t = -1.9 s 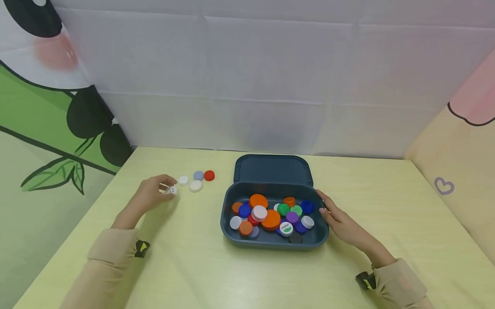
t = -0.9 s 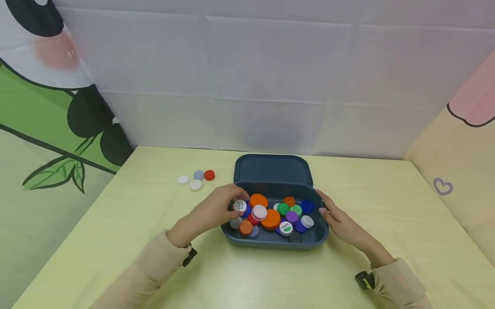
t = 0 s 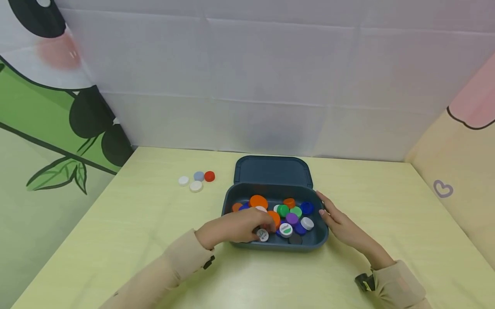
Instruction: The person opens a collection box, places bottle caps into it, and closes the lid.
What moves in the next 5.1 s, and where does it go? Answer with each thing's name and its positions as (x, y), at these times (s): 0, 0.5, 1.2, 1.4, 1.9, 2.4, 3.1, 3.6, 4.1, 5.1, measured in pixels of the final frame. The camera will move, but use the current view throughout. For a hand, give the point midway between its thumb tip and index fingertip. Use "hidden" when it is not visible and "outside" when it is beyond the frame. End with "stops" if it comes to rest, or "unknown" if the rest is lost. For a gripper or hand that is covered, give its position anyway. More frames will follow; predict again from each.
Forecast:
white bottle cap with dark print: (263, 235) (262, 237) (257, 245) stops
translucent white bottle cap: (196, 186) (196, 186) (196, 186) (196, 186) (196, 186) (196, 186) (194, 189) (187, 195) (191, 190) (240, 210)
left hand: (261, 234) (260, 237) (249, 212) (234, 196) (205, 180) (193, 181) (191, 187) (186, 193) (190, 189) (238, 210)

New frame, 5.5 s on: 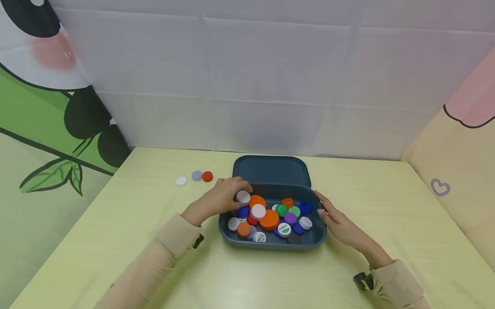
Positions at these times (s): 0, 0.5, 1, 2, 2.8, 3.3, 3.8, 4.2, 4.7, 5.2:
red bottle cap: (207, 176) (207, 176) (207, 176) (207, 176) (206, 180) (206, 180) (207, 178) (218, 170) (251, 173) (267, 196)
left hand: (241, 199) (242, 202) (240, 198) (210, 177) (200, 178) (199, 180) (202, 177) (215, 170) (248, 176) (265, 197)

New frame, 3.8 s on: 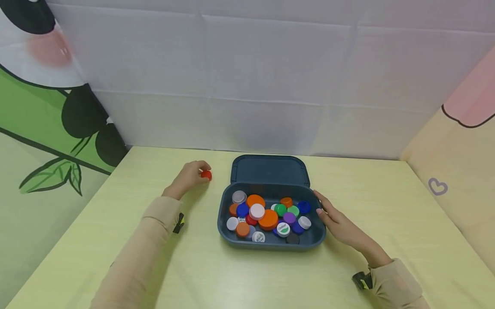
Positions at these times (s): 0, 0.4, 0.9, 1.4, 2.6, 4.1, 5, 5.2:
red bottle cap: (207, 175) (219, 166) (253, 168) (269, 190) (267, 207) stops
left hand: (203, 174) (216, 166) (249, 170) (267, 191) (256, 190) (177, 179) (178, 181) (182, 178)

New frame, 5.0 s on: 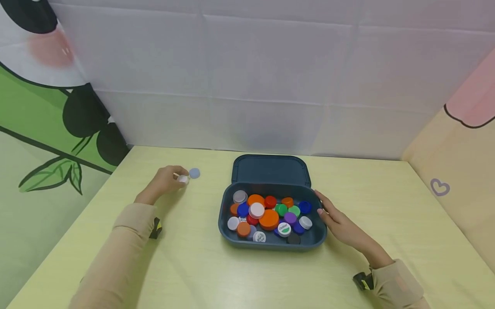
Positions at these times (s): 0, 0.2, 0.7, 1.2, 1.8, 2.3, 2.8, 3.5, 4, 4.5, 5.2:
small white bottle cap: (183, 179) (186, 175) (213, 176) (241, 202) (241, 213) (241, 217) stops
left hand: (180, 179) (184, 175) (211, 178) (239, 204) (240, 215) (240, 215) (227, 186) (200, 168) (190, 167) stops

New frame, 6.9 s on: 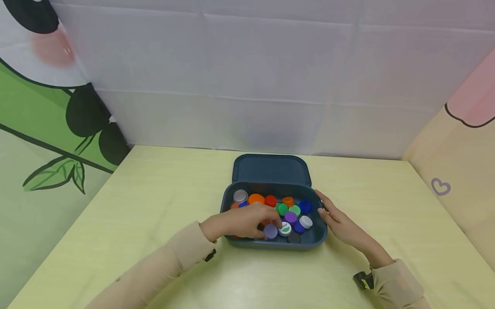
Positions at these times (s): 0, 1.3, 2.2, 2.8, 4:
left hand: (266, 233) (265, 225) (219, 192) (220, 184) (222, 178)

